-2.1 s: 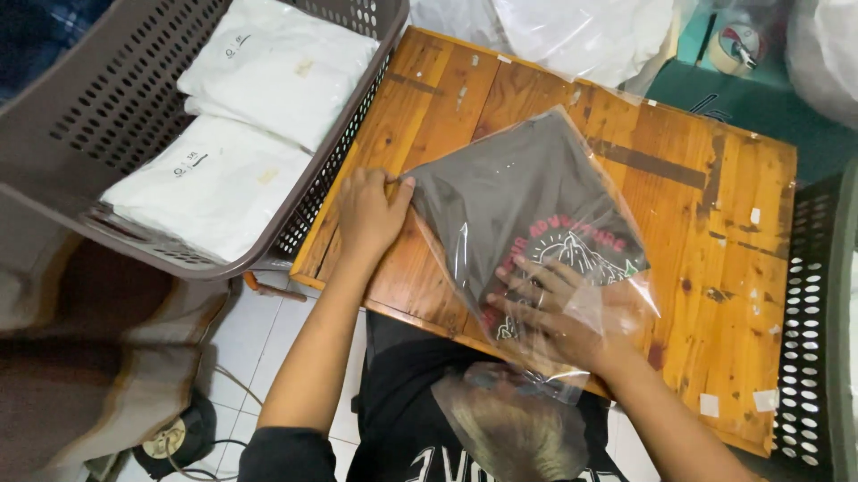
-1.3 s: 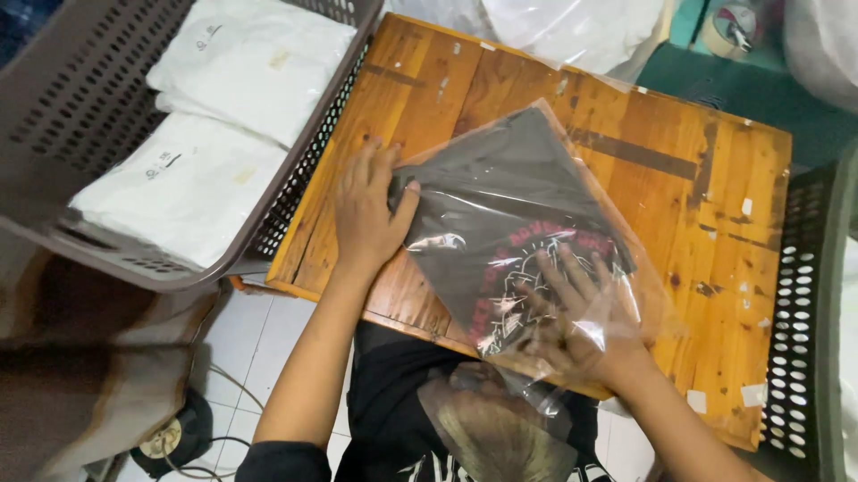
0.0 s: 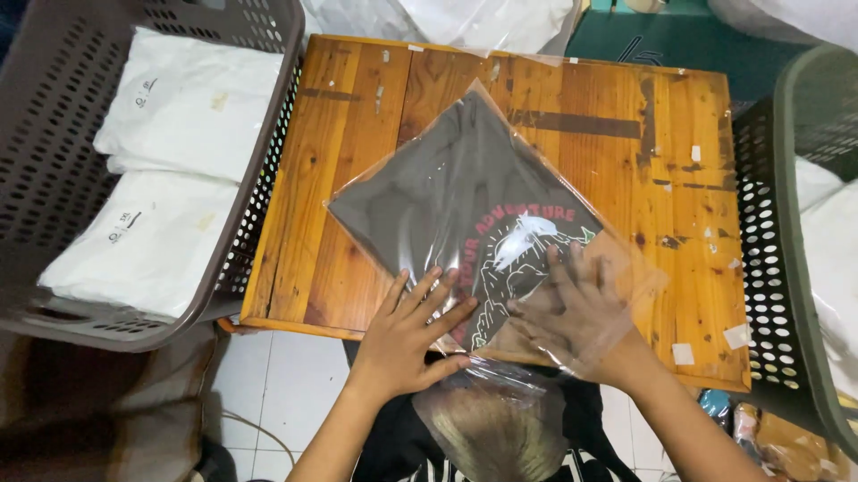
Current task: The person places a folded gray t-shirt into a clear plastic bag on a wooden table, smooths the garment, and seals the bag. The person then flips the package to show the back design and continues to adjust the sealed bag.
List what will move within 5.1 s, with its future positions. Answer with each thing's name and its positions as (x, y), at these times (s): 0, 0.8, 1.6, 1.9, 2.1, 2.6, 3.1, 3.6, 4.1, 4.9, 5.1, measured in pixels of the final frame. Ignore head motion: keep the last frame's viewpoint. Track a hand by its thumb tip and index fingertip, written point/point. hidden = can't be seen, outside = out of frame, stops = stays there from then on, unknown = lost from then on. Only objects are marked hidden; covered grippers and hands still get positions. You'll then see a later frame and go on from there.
folded gray t-shirt in clear plastic bag: (475, 218) (473, 228) (470, 223) (474, 225) (468, 226) (464, 218) (461, 215) (461, 213) (473, 171) (464, 171) (458, 171)
left hand: (474, 360)/(476, 299) (462, 368)/(465, 298) (476, 377)/(479, 304) (497, 357)/(488, 300) (511, 289)/(477, 222) (470, 246)/(431, 195) (443, 224)/(410, 168) (509, 343)/(516, 282) (479, 286)/(486, 227) (435, 305)/(440, 292) (435, 291)/(435, 277)
right hand: (527, 341)/(509, 302) (505, 371)/(481, 327) (565, 354)/(549, 299) (683, 258)/(679, 248) (501, 239)/(495, 195) (478, 186)/(476, 138) (435, 142)/(434, 103) (541, 222)/(529, 186) (609, 181)/(602, 144) (482, 342)/(467, 316) (473, 317)/(465, 273)

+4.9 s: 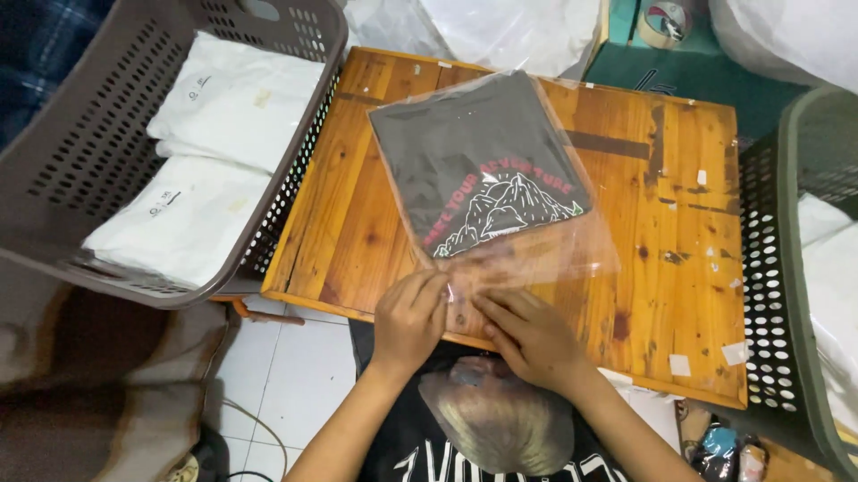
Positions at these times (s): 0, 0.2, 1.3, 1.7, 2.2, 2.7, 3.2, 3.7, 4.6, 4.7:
folded gray t-shirt in clear plastic bag: (480, 166) (475, 164) (471, 168) (465, 172) (463, 184) (486, 188) (498, 195) (498, 196) (477, 195) (475, 193)
left hand: (444, 289)/(449, 276) (444, 273)/(446, 259) (462, 301)/(462, 298) (462, 303)/(461, 290) (452, 331)/(458, 319) (486, 329)/(475, 292) (473, 309)/(477, 263) (482, 219)/(458, 163) (479, 174)/(458, 127) (477, 175)/(457, 129)
right hand: (485, 326)/(473, 300) (478, 301)/(473, 258) (449, 273)/(441, 236) (450, 245)/(452, 229) (500, 283)/(495, 226) (556, 259)/(557, 209) (574, 291)/(583, 230) (580, 213)/(597, 156) (480, 140)/(490, 108) (477, 140)/(482, 106)

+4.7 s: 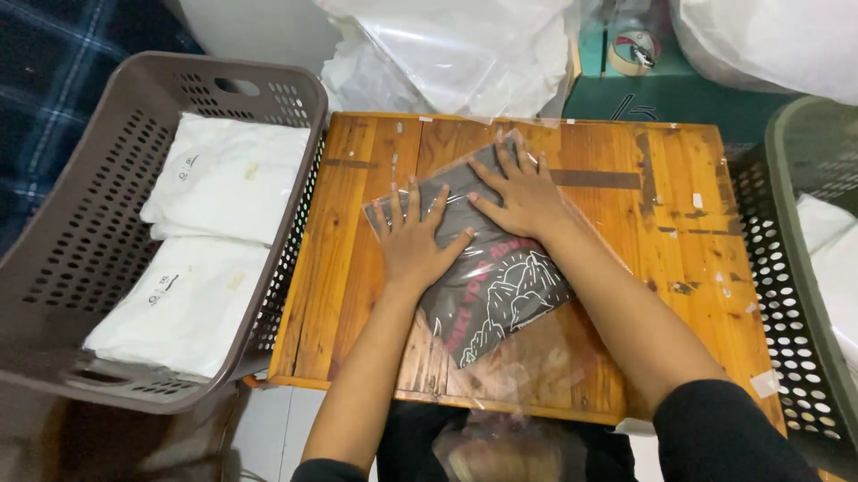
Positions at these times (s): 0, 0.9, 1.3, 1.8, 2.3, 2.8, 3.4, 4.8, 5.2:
folded gray t-shirt in clear plastic bag: (473, 249) (483, 246) (490, 248) (497, 265) (591, 231) (494, 227) (461, 239) (484, 243) (477, 244)
left hand: (473, 233)/(447, 189) (534, 339)/(533, 288) (513, 340)/(491, 281) (498, 379)/(459, 314) (516, 367)/(500, 300) (391, 349)/(379, 301) (428, 360)/(405, 323) (469, 440)/(461, 379) (456, 422)/(460, 424)
right hand: (469, 197)/(469, 162) (541, 275)/(536, 231) (594, 257)/(585, 216) (590, 263)/(623, 283) (693, 190)/(698, 196) (404, 332)/(434, 275) (527, 252)/(535, 217) (635, 310)/(631, 288) (481, 421)/(475, 410)

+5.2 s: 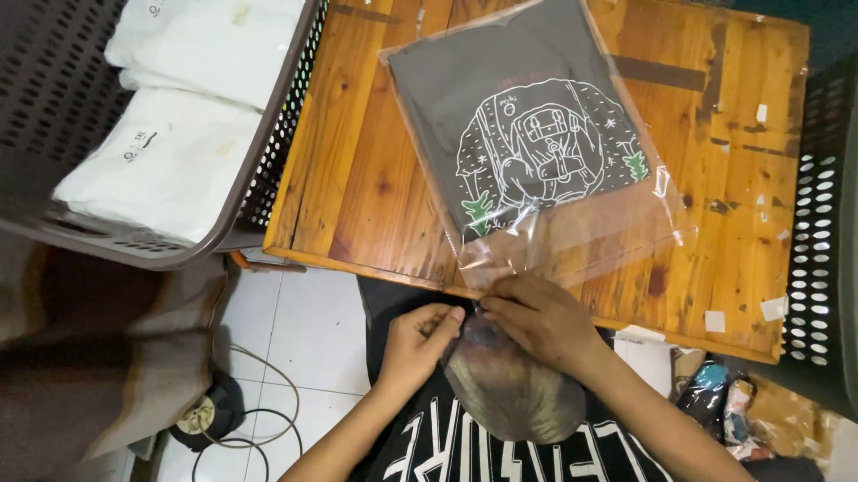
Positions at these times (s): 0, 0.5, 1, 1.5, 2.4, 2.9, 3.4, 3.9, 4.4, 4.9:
folded gray t-shirt in clear plastic bag: (512, 126) (517, 126) (510, 129) (514, 129) (513, 127) (501, 144) (492, 152) (490, 154) (498, 155) (502, 154)
thin clear adhesive backing strip: hidden hidden hidden hidden (481, 299) (588, 301) (672, 328) (801, 374) hidden hidden
left hand: (459, 314)/(462, 317) (478, 314)/(482, 303) (469, 315)/(479, 303) (471, 302)/(465, 335) (472, 304)/(478, 306) (403, 310)/(409, 310) (378, 307)/(382, 312) (363, 307)/(370, 311) (360, 268)/(361, 261) (381, 249)/(381, 251)
right hand: (489, 313)/(483, 303) (484, 307)/(483, 300) (481, 307)/(478, 301) (484, 306)/(478, 302) (502, 311)/(496, 313) (675, 304)/(682, 310) (829, 303)/(836, 306) outside (667, 284)/(657, 273) (618, 266)/(614, 273)

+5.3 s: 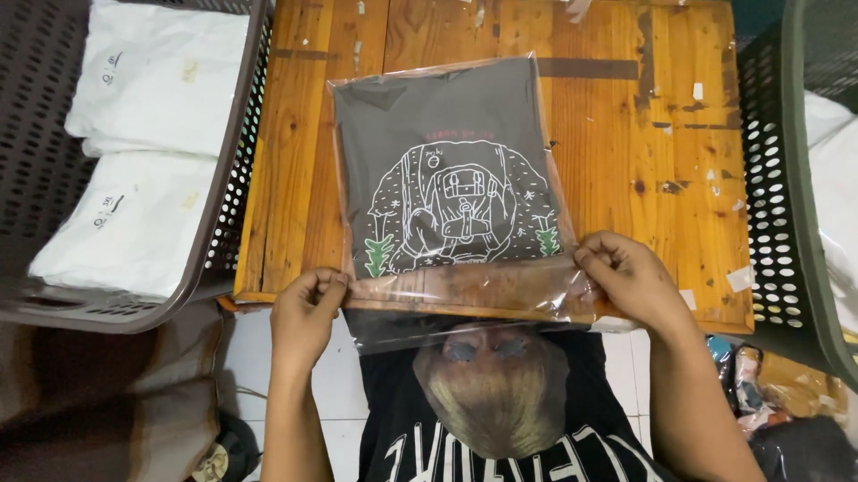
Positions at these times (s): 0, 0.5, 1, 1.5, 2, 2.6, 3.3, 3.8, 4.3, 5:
left hand: (340, 281)/(345, 283) (361, 306)/(341, 294) (344, 322)/(352, 304) (364, 348)/(355, 294) (358, 318)/(358, 302) (358, 291)/(356, 287) (359, 287)/(357, 288) (349, 297)/(338, 278) (452, 270)/(435, 216) (406, 260)/(354, 216)
right hand: (582, 261)/(570, 258) (584, 277)/(584, 262) (598, 266)/(582, 262) (601, 294)/(579, 289) (585, 273)/(582, 266) (576, 246)/(576, 236) (570, 243)/(575, 241) (573, 249)/(593, 229) (476, 258)/(471, 204) (634, 180)/(583, 157)

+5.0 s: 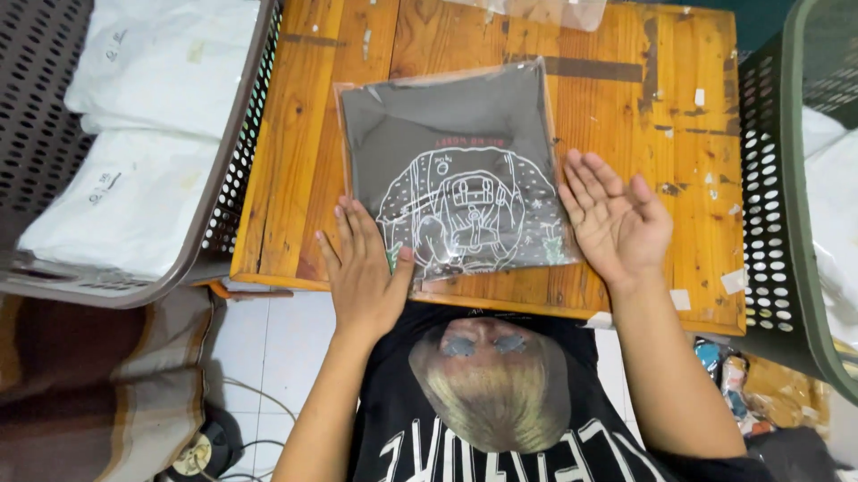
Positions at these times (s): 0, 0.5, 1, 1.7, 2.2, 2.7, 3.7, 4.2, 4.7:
folded gray t-shirt in clear plastic bag: (454, 174) (461, 176) (426, 152) (441, 143) (437, 141) (437, 141) (429, 133) stops
left hand: (409, 249)/(360, 203) (382, 239)/(362, 229) (333, 222)/(328, 186) (474, 235)/(451, 174) (444, 246)/(446, 190) (447, 163)/(424, 115) (448, 143)/(423, 112) (399, 91)/(369, 54) (396, 89)/(359, 45)
right hand: (640, 179)/(590, 155) (450, 303)/(451, 236) (485, 190)/(489, 145) (525, 171)/(560, 99) (494, 179)/(495, 130) (432, 147)/(426, 99) (431, 140)/(429, 101) (440, 77)/(435, 34) (456, 71)/(451, 21)

